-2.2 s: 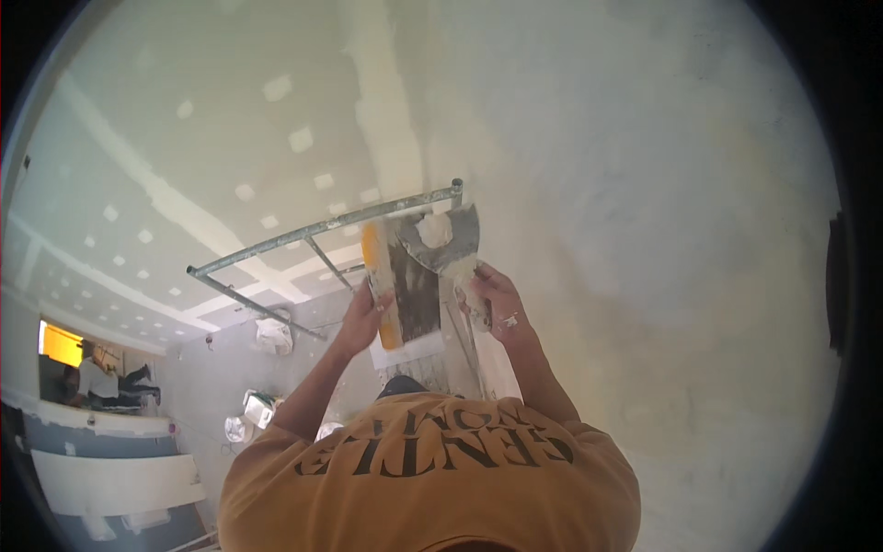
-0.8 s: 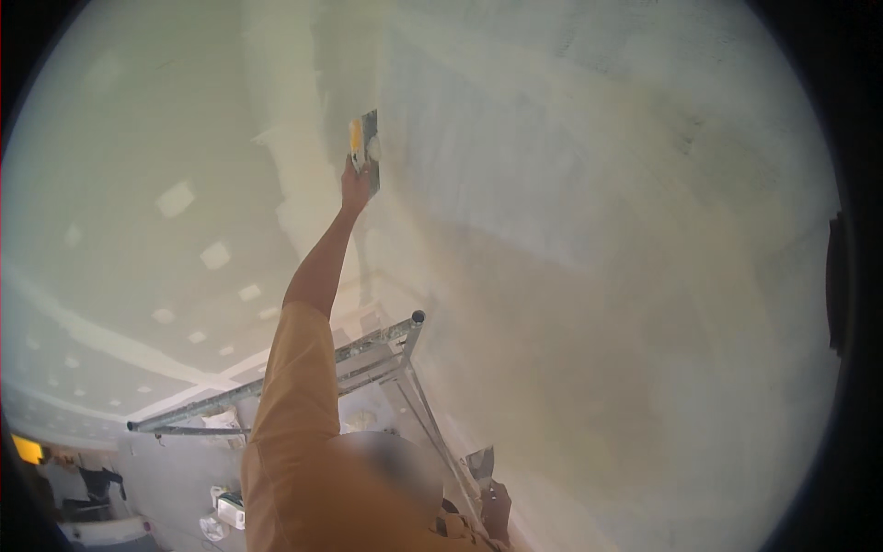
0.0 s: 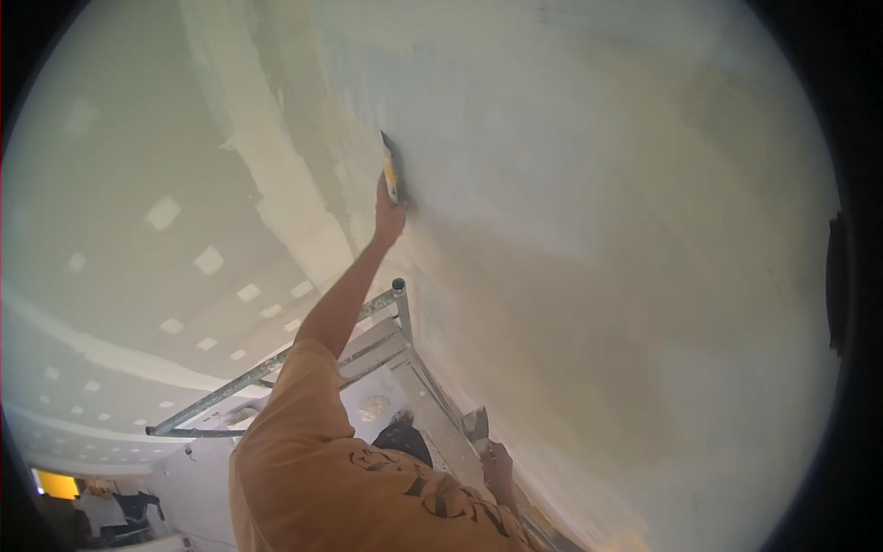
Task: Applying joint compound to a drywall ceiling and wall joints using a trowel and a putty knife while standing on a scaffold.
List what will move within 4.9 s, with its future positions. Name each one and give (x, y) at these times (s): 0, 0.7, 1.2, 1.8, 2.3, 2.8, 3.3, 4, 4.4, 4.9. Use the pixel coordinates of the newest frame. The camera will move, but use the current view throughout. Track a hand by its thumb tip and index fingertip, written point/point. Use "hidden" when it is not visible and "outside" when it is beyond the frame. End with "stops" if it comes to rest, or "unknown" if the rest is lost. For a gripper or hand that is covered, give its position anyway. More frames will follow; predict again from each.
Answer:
wide steel trowel with yellow grip: (392, 168) (579, 389) (553, 460) (472, 436) (465, 446) (371, 237) (446, 245) (613, 447) (595, 505) (475, 472)
metal putty knife: (477, 429) (541, 508) (563, 504) (524, 466) (502, 450) (505, 458) (496, 470) (557, 523) (567, 526) (549, 510)
left hand: (402, 199)/(383, 170) (570, 415)/(573, 385) (544, 486)/(548, 465) (466, 458)/(468, 435) (441, 449)/(456, 432) (373, 245)/(368, 233) (451, 275)/(439, 245) (601, 467)/(606, 445) (587, 513)/(595, 492) (462, 489)/(458, 462)
right hand: (485, 451)/(487, 441) (538, 526)/(542, 518) (562, 518)/(562, 515) (537, 480)/(527, 481) (534, 463)/(528, 454) (509, 477)/(514, 465) (503, 488)/(508, 479) (557, 539)/(560, 531) (565, 539)/(566, 544) (562, 524)/(552, 525)

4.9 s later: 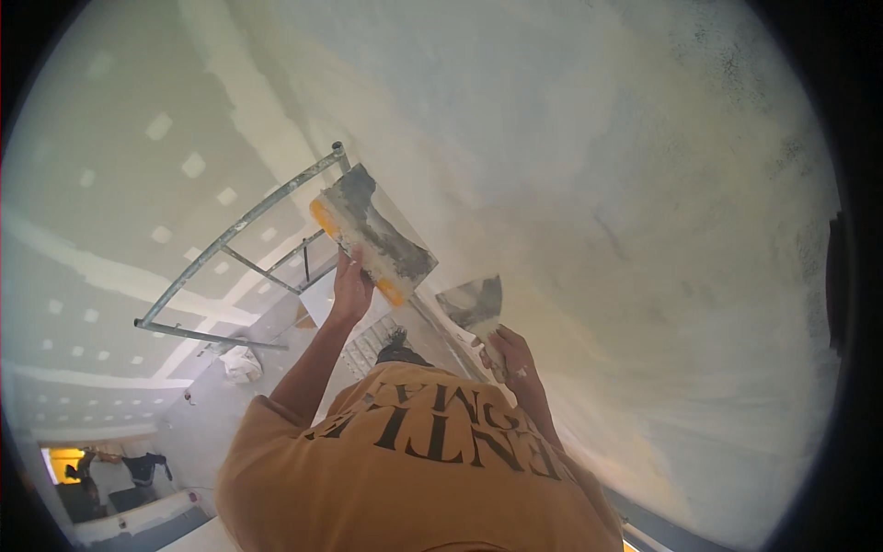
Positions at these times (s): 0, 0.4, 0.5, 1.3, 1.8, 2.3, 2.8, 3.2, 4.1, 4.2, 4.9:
wide steel trowel with yellow grip: (374, 235) (417, 280) (417, 279) (303, 102) (325, 66) (371, 91) (475, 170) (541, 242) (443, 284) (459, 298) (399, 287)
metal putty knife: (476, 312) (454, 218) (461, 217) (471, 305) (452, 321) (475, 328) (527, 370) (543, 387) (510, 331) (517, 314) (527, 369)
left hand: (360, 247)/(359, 228) (396, 280)/(399, 263) (392, 272)/(399, 258) (306, 108)/(297, 100) (333, 81)/(321, 70) (381, 117)/(365, 92) (477, 206)/(464, 167) (537, 276)/(530, 239) (444, 307)/(438, 282) (455, 323)/(452, 299) (382, 287)/(392, 277)
right hand: (496, 332)/(485, 334) (470, 253)/(463, 255) (468, 254)/(463, 250) (475, 327)/(480, 316) (458, 340)/(463, 336) (485, 346)/(487, 338) (532, 388)/(531, 388) (543, 402)/(545, 405) (526, 348)/(517, 356) (530, 331)/(522, 340) (532, 393)/(536, 381)

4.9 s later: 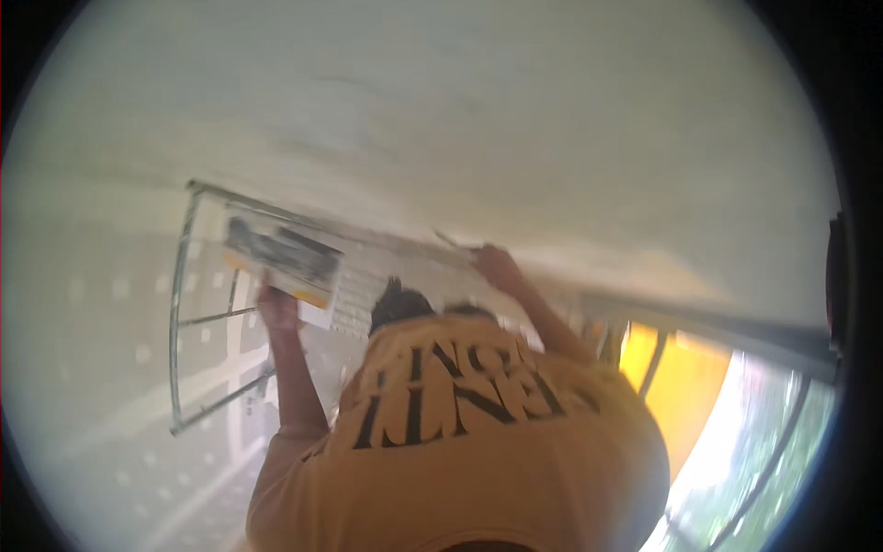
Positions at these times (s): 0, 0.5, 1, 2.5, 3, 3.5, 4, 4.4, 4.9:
wide steel trowel with yellow grip: (283, 258) (262, 220) (235, 195) (271, 176) (218, 133) (365, 141) (495, 247) (380, 379) (352, 359)
metal putty knife: (457, 244) (554, 349) (536, 326) hidden (550, 303) (575, 289) (569, 274) (504, 280) (443, 292)
left hand: (266, 270)/(274, 254) (250, 232)/(262, 214) (243, 205)/(227, 197) (296, 188)/(273, 182) (244, 148)/(216, 143) (391, 173)/(353, 148) (497, 260)/(482, 238) (374, 386)/(367, 377) (347, 363)/(346, 359)
right hand: (478, 264)/(475, 250) (552, 355)/(561, 353) (536, 340)/(541, 339) (555, 286)/(560, 289) (547, 284)/(552, 288) (568, 281)/(572, 285) (578, 282)/(581, 285) (519, 286)/(516, 283) (447, 296)/(447, 288)

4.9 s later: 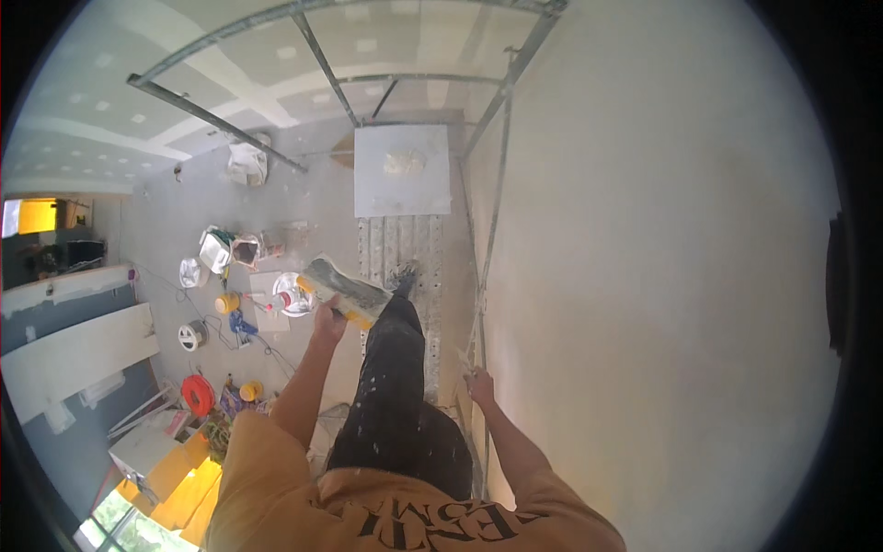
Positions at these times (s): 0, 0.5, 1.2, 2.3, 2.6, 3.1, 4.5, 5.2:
wide steel trowel with yellow grip: (345, 293) (361, 264) (353, 265) (349, 231) (382, 175) (402, 207) (557, 431) (564, 458)
metal putty knife: (465, 364) (435, 185) (421, 178) (433, 161) (439, 156) (541, 218) (626, 468) (643, 485)
left hand: (338, 290)/(340, 281) (353, 266)/(353, 261) (345, 266)/(344, 262) (343, 233)/(344, 229) (366, 171)/(373, 167) (371, 201)/(386, 180) (508, 446)/(551, 393) (545, 459)/(567, 431)
right hand: (463, 373)/(470, 367) (442, 192)/(438, 186) (434, 188)/(433, 179) (439, 170)/(443, 166) (443, 169)/(445, 153) (553, 256)/(554, 229) (597, 490)/(603, 483) (620, 502)/(635, 496)

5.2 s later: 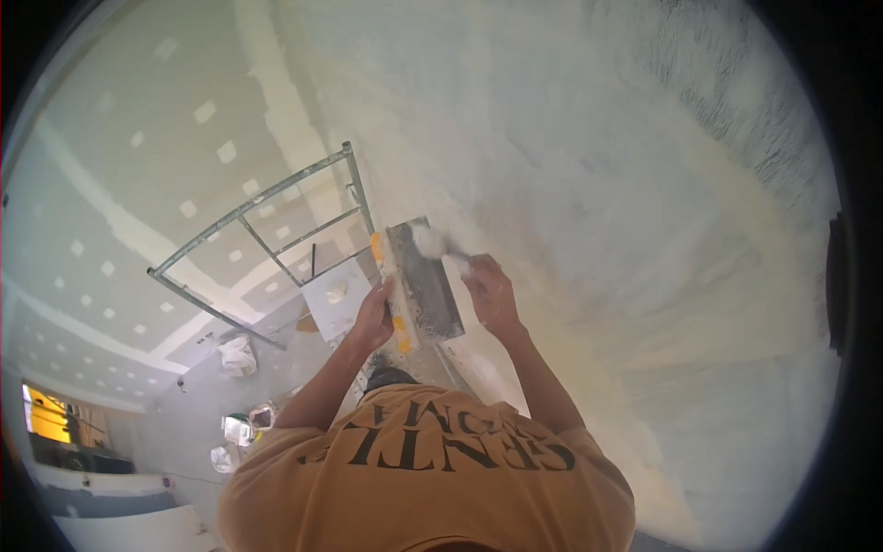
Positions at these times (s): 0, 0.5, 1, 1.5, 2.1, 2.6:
wide steel trowel with yellow grip: (417, 284) (400, 268) (401, 289) (399, 286) (368, 227) (421, 178)
metal putty knife: (447, 248) (505, 334) (463, 311) (466, 279) (521, 290) (529, 333)
left hand: (388, 276)/(404, 271) (376, 265)/(382, 252) (387, 281)/(394, 269) (373, 273)/(382, 262) (361, 228)/(360, 217) (427, 198)/(416, 186)
right hand: (467, 274)/(463, 261) (515, 359)/(507, 362) (484, 335)/(480, 343) (488, 302)/(476, 302) (529, 306)/(517, 302) (529, 355)/(519, 349)

